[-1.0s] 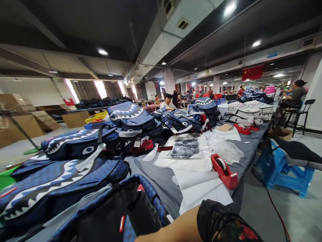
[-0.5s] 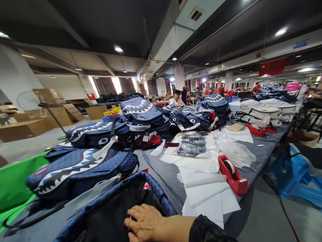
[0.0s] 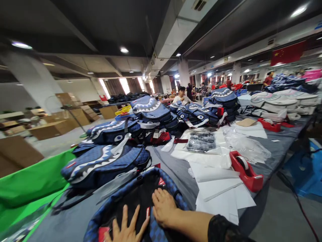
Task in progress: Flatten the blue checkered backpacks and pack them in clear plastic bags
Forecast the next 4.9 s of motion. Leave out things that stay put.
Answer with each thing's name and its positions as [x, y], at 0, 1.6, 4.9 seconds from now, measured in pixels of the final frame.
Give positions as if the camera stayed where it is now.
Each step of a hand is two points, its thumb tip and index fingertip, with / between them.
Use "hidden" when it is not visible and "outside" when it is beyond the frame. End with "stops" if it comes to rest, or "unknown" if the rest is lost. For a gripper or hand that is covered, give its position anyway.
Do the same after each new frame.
blue checkered backpack: [135, 215] [140, 223] hidden
clear plastic bag: hidden [200, 138] [161, 192]
left hand: [139, 228]/[145, 212] [152, 216]/[151, 198] unknown
right hand: [151, 209]/[153, 194] [192, 138]/[196, 141] [215, 179]/[216, 179]

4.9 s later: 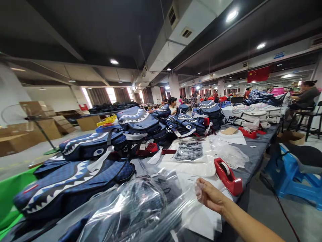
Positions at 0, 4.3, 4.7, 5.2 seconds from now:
clear plastic bag: [143, 208] outside outside outside
right hand: [196, 185]/[199, 186] outside unknown

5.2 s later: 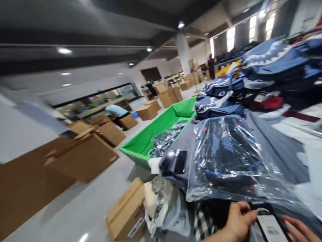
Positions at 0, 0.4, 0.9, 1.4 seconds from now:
clear plastic bag: [231, 165] [231, 165] [238, 170] [234, 171]
dark hang tag with barcode label: [269, 225] [277, 235] [256, 225] [260, 231]
left hand: [260, 216]/[250, 213] [263, 221]/[254, 223] [250, 209]/[254, 204] [249, 211]/[248, 208]

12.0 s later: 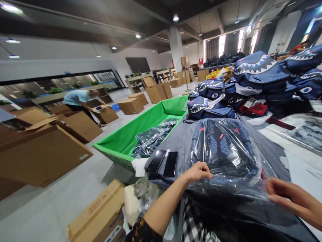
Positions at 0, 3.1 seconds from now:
left hand: [213, 177]/[210, 179] [201, 172]/[197, 176]
right hand: [255, 188]/[264, 196] [218, 187]/[227, 189]

